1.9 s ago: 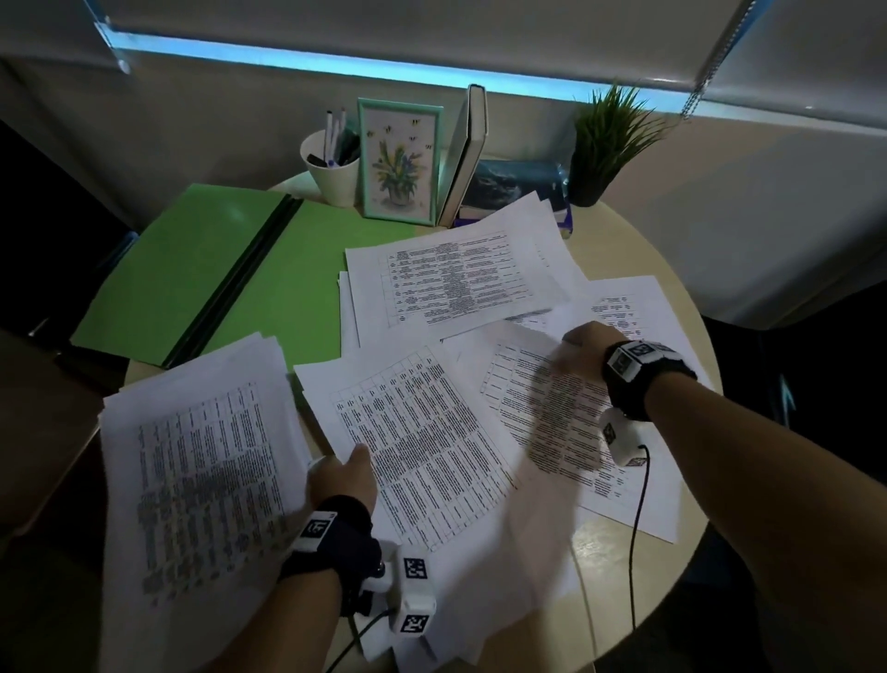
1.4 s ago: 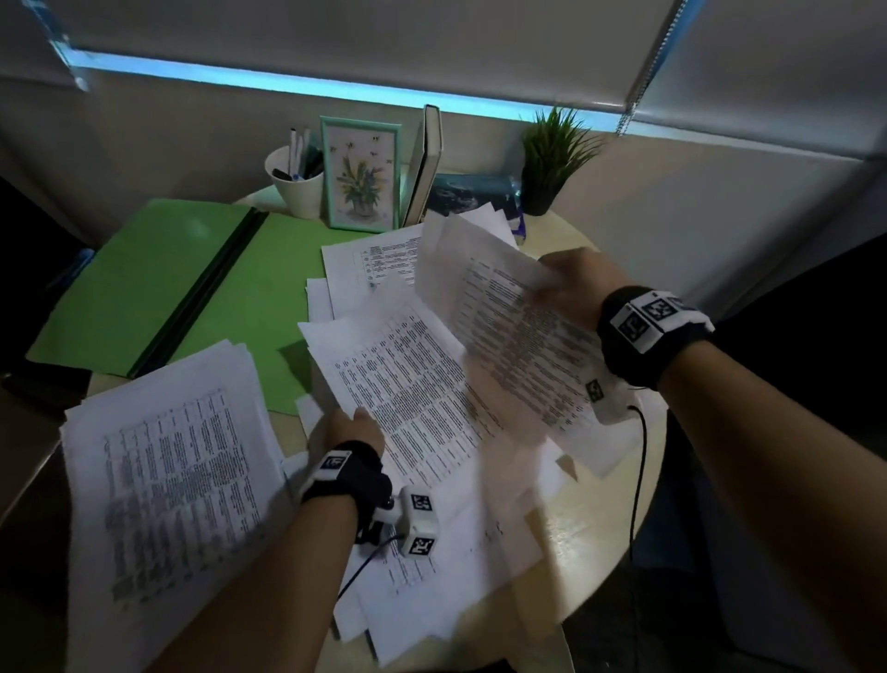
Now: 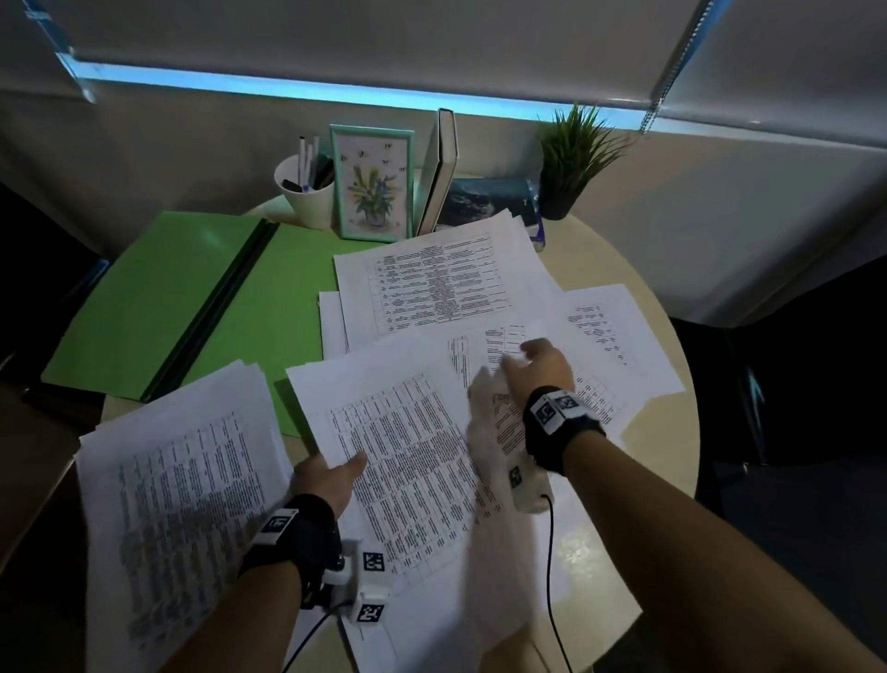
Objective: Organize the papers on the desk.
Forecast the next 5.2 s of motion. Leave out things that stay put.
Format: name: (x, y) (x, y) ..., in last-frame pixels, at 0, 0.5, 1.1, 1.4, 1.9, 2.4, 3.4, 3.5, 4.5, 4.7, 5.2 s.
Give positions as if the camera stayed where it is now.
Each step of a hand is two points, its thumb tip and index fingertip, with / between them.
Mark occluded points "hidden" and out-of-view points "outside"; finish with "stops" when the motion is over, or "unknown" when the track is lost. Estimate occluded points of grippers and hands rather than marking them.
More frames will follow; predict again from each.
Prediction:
first bunch of printed sheets: (399, 472) (406, 479) (406, 460) (410, 455) (414, 482) (424, 461) (457, 352) (463, 341) (470, 308) (469, 294) (458, 307)
printed sheets with table: (437, 282) (426, 259) (481, 218) (549, 261) (587, 489) hidden hidden hidden hidden hidden hidden
left hand: (364, 449)/(334, 460) (363, 451)/(323, 461) (364, 444)/(323, 450) (362, 440)/(318, 430) (360, 447)/(342, 453) (355, 466)/(367, 497) (399, 365)/(391, 353) (393, 336)/(389, 331) (421, 319)/(397, 296) (402, 284)/(383, 275) (388, 332)/(381, 313)
right hand: (507, 355)/(521, 347) (496, 326)/(534, 322) (562, 256)/(564, 249) (630, 215)/(622, 217) (628, 232)/(598, 216) (481, 359)/(479, 350) (568, 319)/(577, 320) (554, 306)/(557, 302) (531, 302)/(560, 272) (537, 278)/(557, 249) (530, 321)/(535, 299)

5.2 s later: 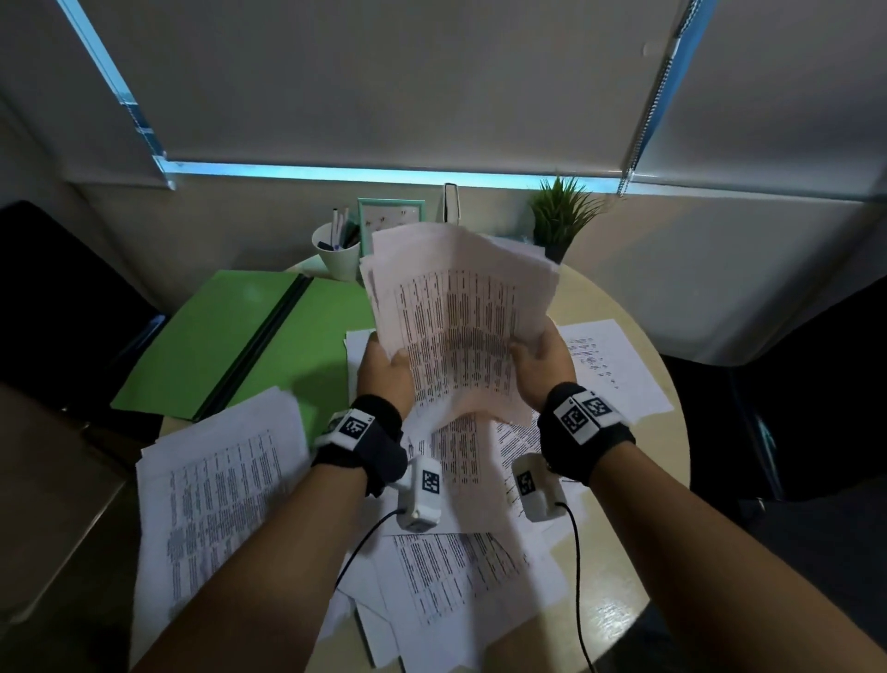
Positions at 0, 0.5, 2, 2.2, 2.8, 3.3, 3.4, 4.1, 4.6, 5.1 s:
first bunch of printed sheets: (457, 330) (332, 384) (216, 486) stops
second bunch of printed sheets: (450, 465) (450, 465) (450, 465) (450, 465) (428, 423) (431, 421) (431, 422) (407, 436) (393, 435) (388, 426)
several printed sheets: (452, 321) (452, 321) (452, 321) (452, 321) (452, 321) (452, 321) (452, 321) (452, 321) (452, 321) (431, 309)
third bunch of printed sheets: hidden (537, 408) (537, 408) (537, 408) (537, 408) (543, 404) (547, 405) (529, 380) (526, 421) (526, 453)
left hand: (399, 347)/(394, 334) (271, 395)/(262, 374) (312, 433)/(294, 406) (353, 429)/(328, 407) (417, 430)/(349, 400) (418, 432)/(376, 433) (411, 432)/(371, 421) (374, 438)/(351, 431) (364, 418)/(331, 410) (364, 415)/(354, 413)
right hand: (514, 337)/(518, 320) (411, 365)/(417, 344) (445, 435)/(458, 418) (514, 451)/(554, 433) (571, 456)/(613, 449) (544, 452)/(571, 461) (541, 451)/(568, 457) (573, 389)/(571, 381) (563, 439)/(608, 413) (478, 368)/(466, 333)

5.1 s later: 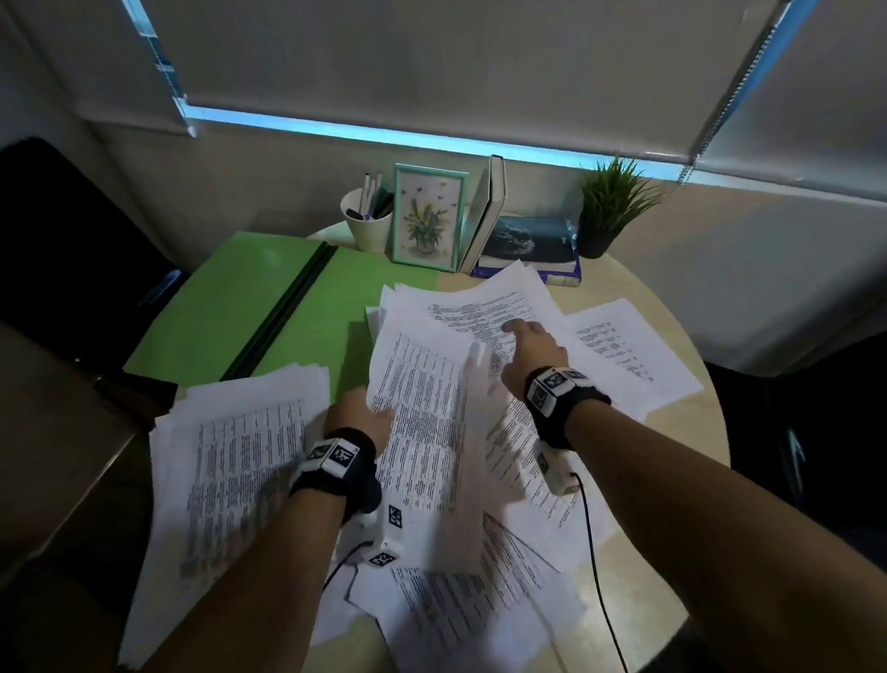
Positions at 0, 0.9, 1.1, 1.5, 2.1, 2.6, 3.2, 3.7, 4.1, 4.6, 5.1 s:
second bunch of printed sheets: (423, 430) (417, 442) (415, 438) (422, 437) (416, 413) (378, 324) (377, 308) (350, 237) (446, 407) (427, 387) (366, 342)
several printed sheets: (485, 308) (451, 302) (453, 300) (459, 305) (445, 264) (514, 161) (581, 288) (553, 266) hidden hidden hidden
printed sheets with table: hidden hidden hidden hidden hidden (449, 541) (449, 541) (449, 541) (449, 541) (443, 505) (439, 485)
left hand: (391, 407)/(379, 402) (375, 424)/(362, 429) (374, 422)/(363, 426) (374, 422)/(361, 424) (379, 396)/(348, 394) (352, 335)/(334, 336) (353, 327)/(315, 328) (381, 279)/(364, 281) (370, 358)/(386, 370) (404, 361)/(364, 355) (325, 326)/(264, 341)
right hand: (517, 367)/(506, 327) (423, 350)/(414, 313) (439, 349)/(418, 300) (435, 346)/(440, 308) (449, 241)/(457, 229) (571, 135)/(591, 135) (602, 205)/(616, 192) (600, 155)/(592, 157) (499, 325)/(516, 320) (480, 306)/(489, 315) (486, 439)/(484, 424)

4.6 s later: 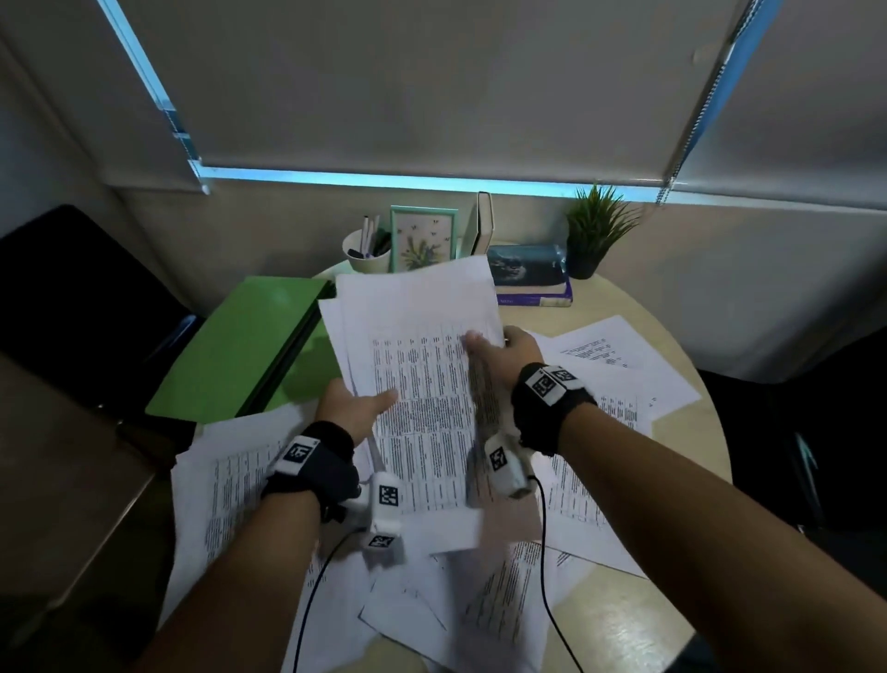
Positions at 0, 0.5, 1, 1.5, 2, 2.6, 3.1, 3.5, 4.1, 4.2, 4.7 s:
second bunch of printed sheets: (427, 409) (369, 371) (323, 348) (348, 395) (462, 389) (490, 419) (422, 404) (329, 461) (277, 526) (281, 527) (278, 492)
printed sheets with table: (443, 517) (442, 501) (476, 426) (516, 320) hidden hidden hidden hidden hidden hidden hidden
printed sheets with table: hidden (471, 583) (471, 583) (471, 583) (471, 583) (471, 583) (471, 583) (471, 583) (471, 583) (471, 583) (446, 586)
left hand: (404, 386)/(368, 383) (330, 358)/(275, 376) (293, 351)/(244, 386) (324, 386)/(272, 400) (392, 345)/(399, 351) (449, 385)/(443, 367) (377, 385)/(373, 381) (279, 456)/(269, 438) (216, 526)/(182, 507) (221, 517)/(179, 499) (163, 442)/(135, 431)
right hand: (471, 330)/(481, 339) (487, 457)/(485, 443) (495, 383)/(502, 374) (566, 281)/(563, 275) (513, 352)/(523, 342) (524, 388)/(535, 379) (471, 394)/(480, 407) (383, 458)/(389, 457) (339, 501)/(336, 508) (341, 492)/(337, 504) (419, 466)/(426, 452)

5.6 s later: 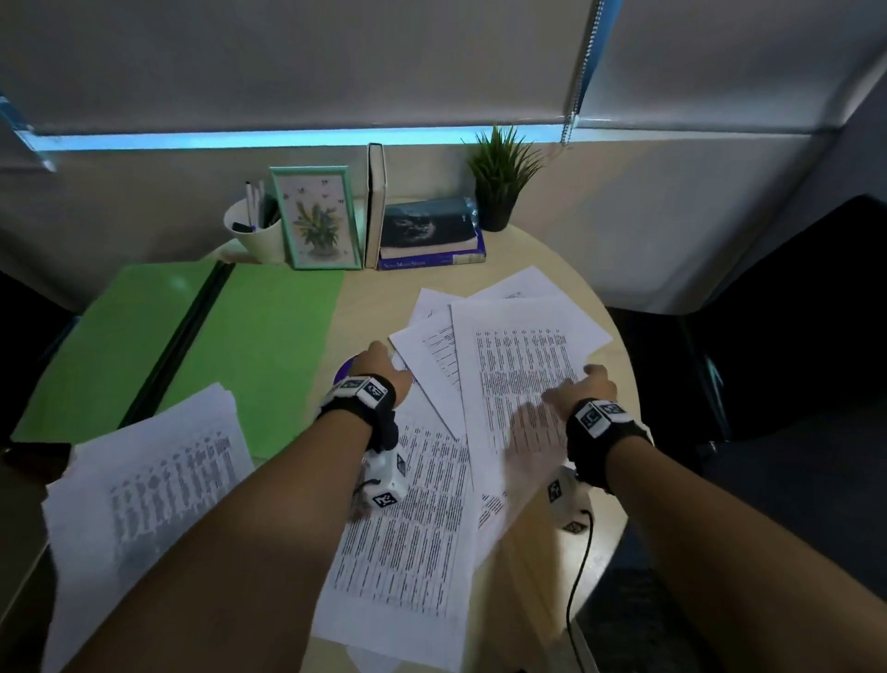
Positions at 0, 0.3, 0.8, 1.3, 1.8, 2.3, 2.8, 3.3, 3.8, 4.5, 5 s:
third bunch of printed sheets: (524, 382) (526, 381) (518, 389) (484, 382) (470, 306) (399, 288) (334, 298) (356, 412) (355, 431) (366, 471) (391, 499)
printed sheets with table: (405, 527) (405, 527) (405, 527) (405, 527) (405, 527) (425, 476) (454, 424) (419, 390) (331, 360) (268, 374) (342, 383)
left hand: (404, 373)/(386, 360) (433, 368)/(439, 333) (433, 382)/(424, 386) (440, 370)/(398, 380) (417, 334)/(403, 329) (360, 320)/(315, 322) (295, 345)/(253, 348) (300, 419)/(269, 405) (285, 434)/(274, 426) (325, 438)/(320, 435) (332, 435)/(331, 451)
right hand: (543, 395)/(583, 373) (534, 414)/(584, 403) (527, 406)/(594, 388) (497, 414)/(543, 406) (492, 377)/(529, 380) (475, 454)/(498, 446) (539, 426)/(540, 429) (519, 377)/(513, 379) (493, 287)/(487, 302) (444, 270)/(434, 265) (455, 349)/(448, 355)

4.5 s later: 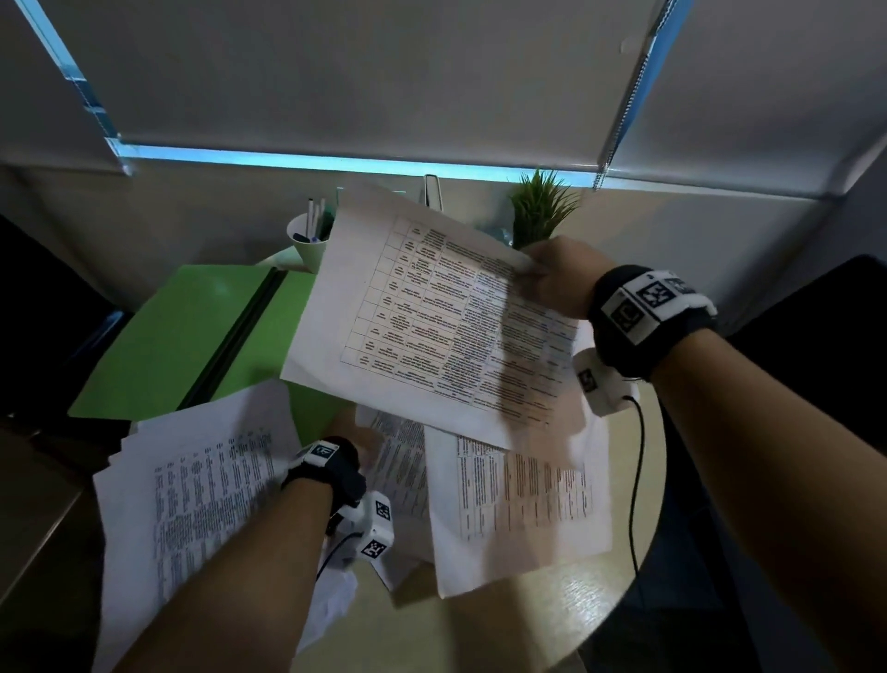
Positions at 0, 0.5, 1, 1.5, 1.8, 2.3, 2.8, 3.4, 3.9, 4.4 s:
third bunch of printed sheets: (399, 472) (423, 499) (422, 468) (403, 457) (454, 449) (414, 380) (392, 383) (387, 386) (416, 435) (398, 545)
printed sheets with table: (443, 326) (448, 358) (519, 349) (508, 434) hidden hidden hidden hidden hidden hidden
printed sheets with table: (401, 521) (401, 521) (401, 521) (401, 521) (401, 521) (401, 521) (505, 402) (564, 367) (651, 308) (507, 421)
left hand: (376, 431)/(368, 429) (385, 427)/(377, 446) (382, 454)/(374, 449) (390, 461)/(383, 439) (436, 428)/(403, 419) (356, 373)/(348, 352) (335, 378)/(330, 360) (337, 383)/(322, 369) (366, 416)/(352, 417) (383, 457)/(357, 445)
right hand: (518, 280)/(506, 276) (504, 357)/(497, 362) (559, 353)/(557, 357) (549, 447)/(547, 445) (513, 462)/(516, 464) (527, 433)/(563, 426) (508, 440)/(556, 418) (580, 379)/(589, 368) (595, 325)/(591, 327) (522, 324)/(514, 313)

